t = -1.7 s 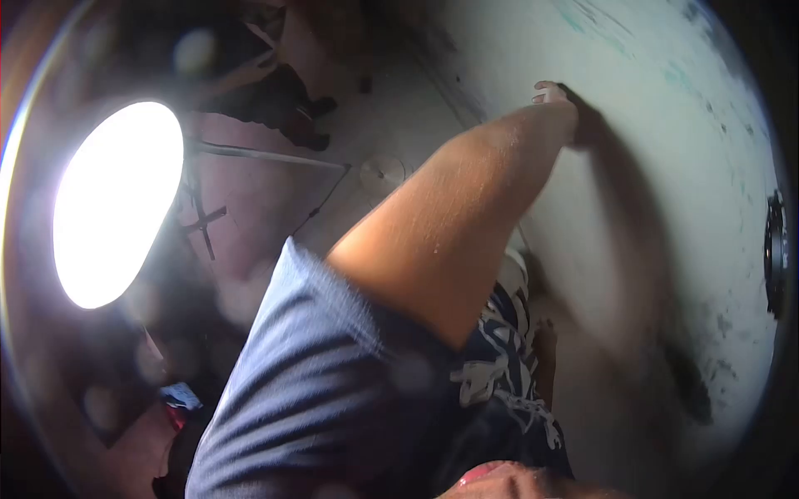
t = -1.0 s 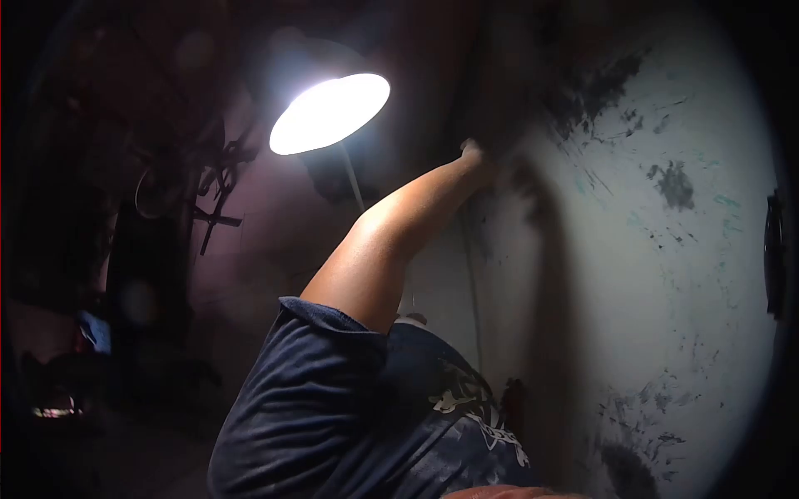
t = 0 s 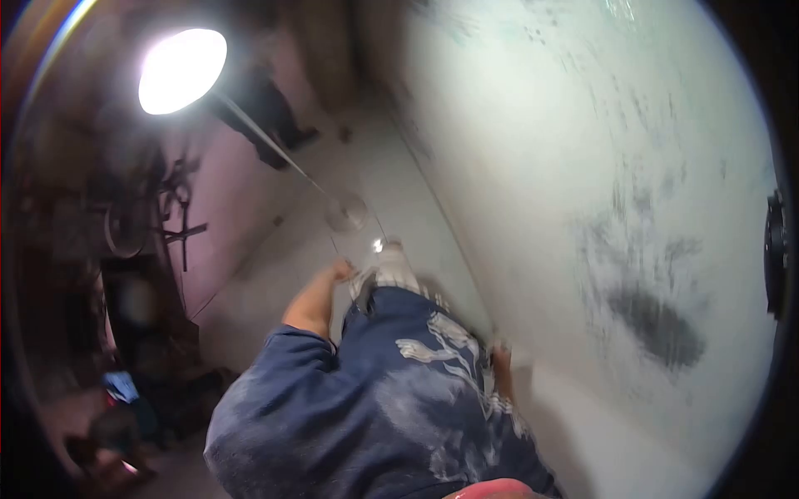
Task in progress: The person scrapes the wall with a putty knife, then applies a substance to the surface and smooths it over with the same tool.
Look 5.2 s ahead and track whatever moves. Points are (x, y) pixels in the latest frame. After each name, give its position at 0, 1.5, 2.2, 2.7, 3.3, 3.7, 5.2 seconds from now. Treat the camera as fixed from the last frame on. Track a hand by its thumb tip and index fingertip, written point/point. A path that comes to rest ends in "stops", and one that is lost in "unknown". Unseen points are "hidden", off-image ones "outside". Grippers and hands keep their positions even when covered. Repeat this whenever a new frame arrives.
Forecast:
putty knife with dark handle: (497, 343) (493, 362) (464, 314) (481, 279) (492, 261) (486, 275) (552, 155)
floor lamp with round base: (243, 119) (246, 124) (205, 134) (166, 170) (150, 183) (162, 177) (189, 76)
left hand: (359, 272)/(354, 270) (260, 138)/(250, 135) (216, 126)/(221, 131) (174, 160)/(168, 162) (189, 145)/(184, 145) (236, 134)/(234, 135) (450, 165)/(458, 162)
right hand: (496, 338)/(497, 339) (499, 347)/(495, 351) (460, 304)/(464, 311) (473, 270)/(484, 277) (485, 252)/(488, 265) (480, 266)/(483, 278) (573, 172)/(555, 188)

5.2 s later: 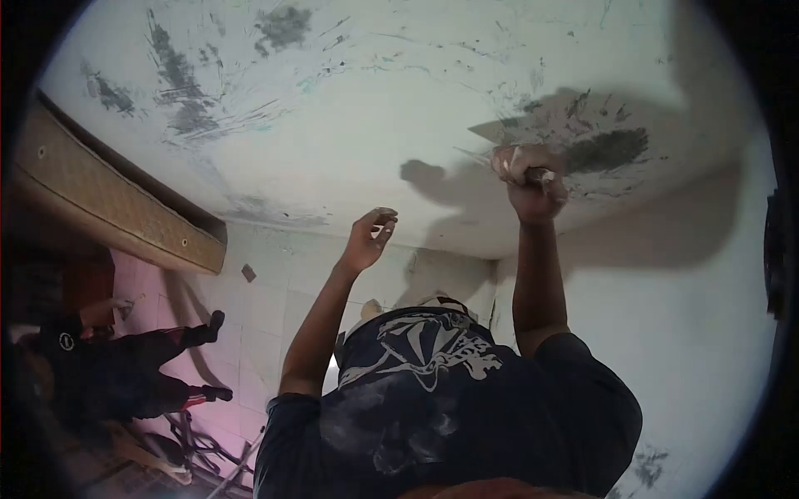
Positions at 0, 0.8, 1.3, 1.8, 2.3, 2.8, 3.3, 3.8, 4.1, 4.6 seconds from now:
putty knife with dark handle: (517, 167) (490, 111) (463, 99) (446, 96) (468, 82) (442, 67) (477, 82) (477, 90) (480, 98) (464, 92)
left hand: (392, 225)/(393, 216) (343, 355)/(345, 360) (315, 318)/(316, 318) (332, 331)/(334, 333) (342, 345)/(341, 345) (316, 286)/(315, 284) (399, 237)/(399, 222) (401, 244)/(399, 231) (396, 262)/(397, 249) (379, 257)/(379, 244)
right hand: (561, 177)/(529, 182) (581, 158)/(538, 145) (523, 128)/(506, 128) (515, 104)/(491, 112) (520, 113)/(493, 104) (487, 66)/(459, 70) (522, 97)/(494, 103) (556, 117)/(498, 103) (518, 75)/(477, 82) (488, 84)/(476, 86)

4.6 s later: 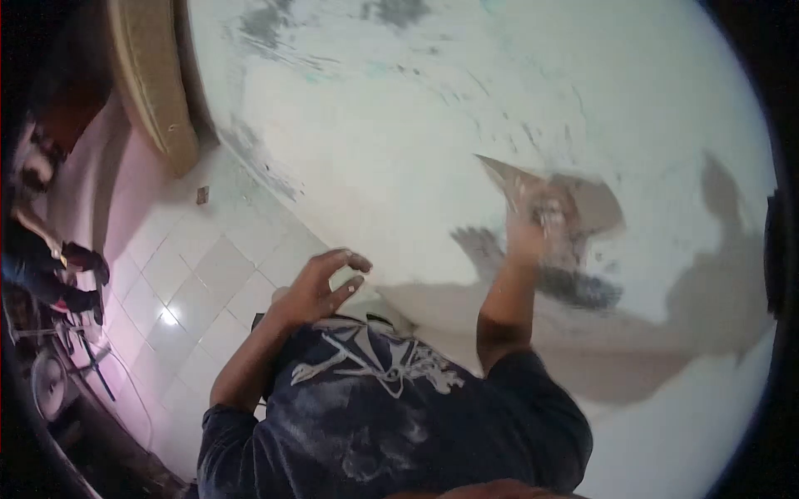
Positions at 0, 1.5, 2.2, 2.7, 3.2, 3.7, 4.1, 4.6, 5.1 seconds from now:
putty knife with dark handle: (524, 200) (405, 288) (429, 281) (548, 171) (538, 175) (549, 172) (546, 142) (492, 140) (509, 147)
left hand: (359, 274)/(366, 263) (324, 202)/(331, 195) (351, 346)/(358, 337) (281, 338)/(287, 332) (276, 342)/(281, 335) (288, 343)/(294, 336) (291, 338)/(296, 331) (307, 344)/(309, 334) (313, 348)/(314, 339)
right hand: (546, 208)/(535, 202) (400, 287)/(401, 283) (464, 261)/(455, 271) (607, 166)/(593, 183) (586, 163)/(575, 178) (598, 176)/(582, 186) (592, 140)/(582, 160) (531, 126)/(522, 138) (546, 135)/(531, 143)

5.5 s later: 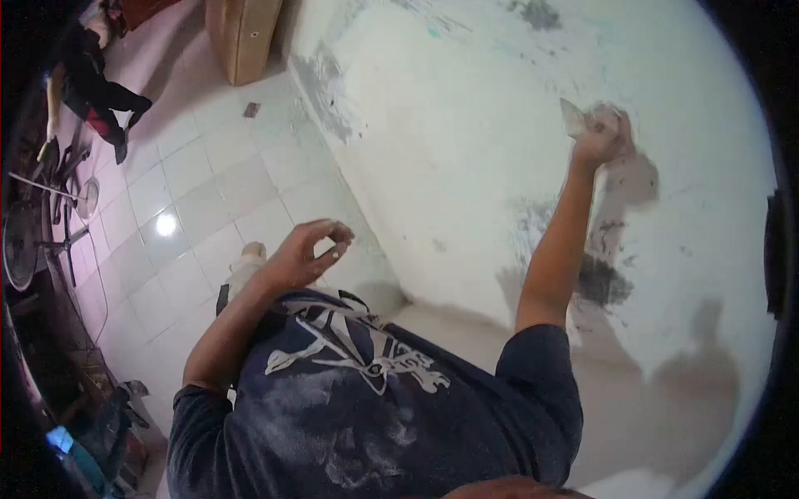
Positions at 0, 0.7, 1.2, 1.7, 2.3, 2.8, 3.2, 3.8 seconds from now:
putty knife with dark handle: (584, 122) (586, 132) (433, 211) (427, 240) (416, 283) (421, 303) (390, 264) (475, 258)
left hand: (345, 251)/(350, 242) (346, 250)/(350, 244) (351, 268)/(356, 258) (362, 283)/(366, 274) (409, 298)/(424, 264) (396, 310)/(408, 293) (364, 274)/(380, 254) (327, 213)/(334, 208)
right hand: (616, 118)/(608, 131) (613, 130)/(606, 139) (429, 201)/(430, 214) (392, 285)/(393, 288) (432, 268)/(423, 275) (438, 304)/(431, 310) (411, 260)/(401, 263) (513, 259)/(503, 260)

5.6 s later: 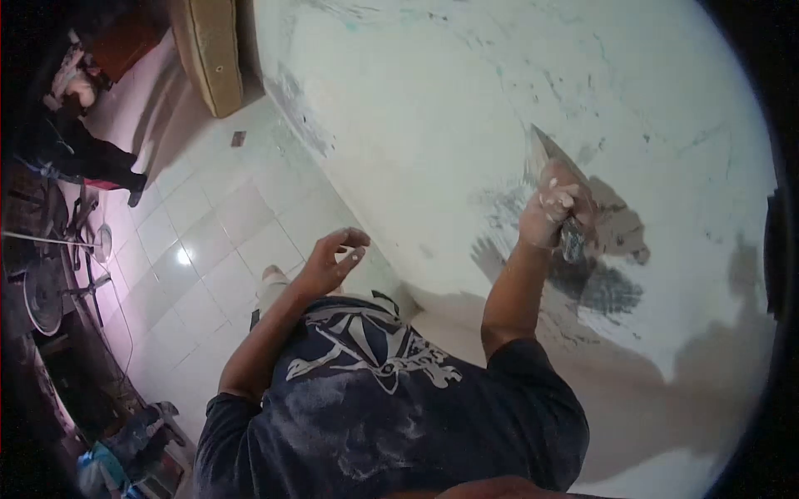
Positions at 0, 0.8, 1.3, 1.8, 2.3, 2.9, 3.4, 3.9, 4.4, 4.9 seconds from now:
putty knife with dark handle: (556, 193) (540, 184) (537, 184) (540, 186) (358, 245) (333, 235) (296, 228) (321, 230) (331, 239) (341, 232)
left hand: (362, 250)/(365, 241) (352, 251)/(356, 243) (351, 249)/(354, 240) (352, 257)/(356, 245) (363, 270)/(355, 234) (335, 252)/(327, 238) (304, 242)/(292, 229) (325, 249)/(316, 237) (335, 256)/(325, 241) (341, 248)/(334, 236)
right hand: (564, 183)/(561, 200) (526, 148)/(529, 156) (528, 148)/(532, 142) (538, 186)/(533, 171) (353, 238)/(367, 245) (326, 236)/(336, 231) (291, 232)/(300, 225) (316, 235)/(319, 227) (322, 248)/(323, 235) (335, 241)/(342, 237)

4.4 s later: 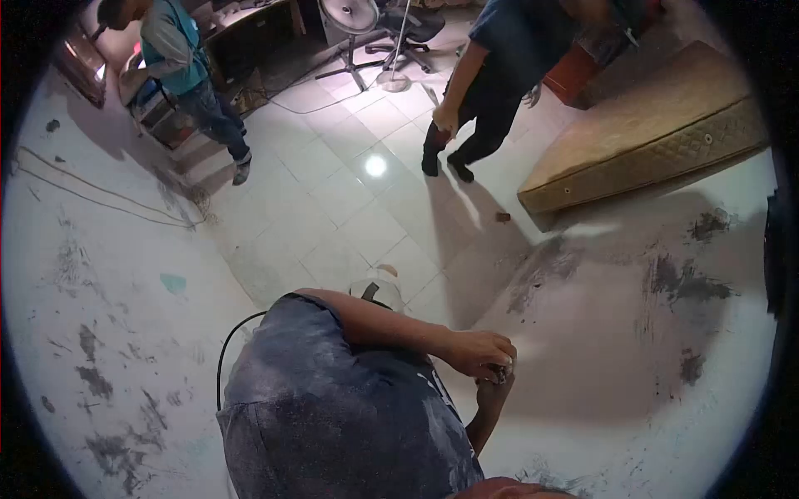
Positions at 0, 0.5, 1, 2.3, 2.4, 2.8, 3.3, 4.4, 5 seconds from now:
putty knife with dark handle: (499, 371) (504, 376) (500, 390) (626, 477) (634, 474) (656, 451) (648, 447) (640, 450) (644, 453)
left hand: (492, 379)/(504, 371) (497, 382)/(506, 376) (491, 395)/(503, 388) (517, 388)/(526, 391) (522, 385)/(531, 388) (545, 364)/(555, 367) (538, 365)/(547, 366) (535, 350)/(544, 352) (528, 353)/(536, 355)
right hand: (487, 363)/(492, 358) (491, 370)/(491, 373) (488, 381)/(488, 381) outside/(615, 489) outside/(622, 488) (661, 459)/(645, 462) (658, 450)/(640, 456) (644, 441)/(642, 446) (643, 451)/(648, 443)

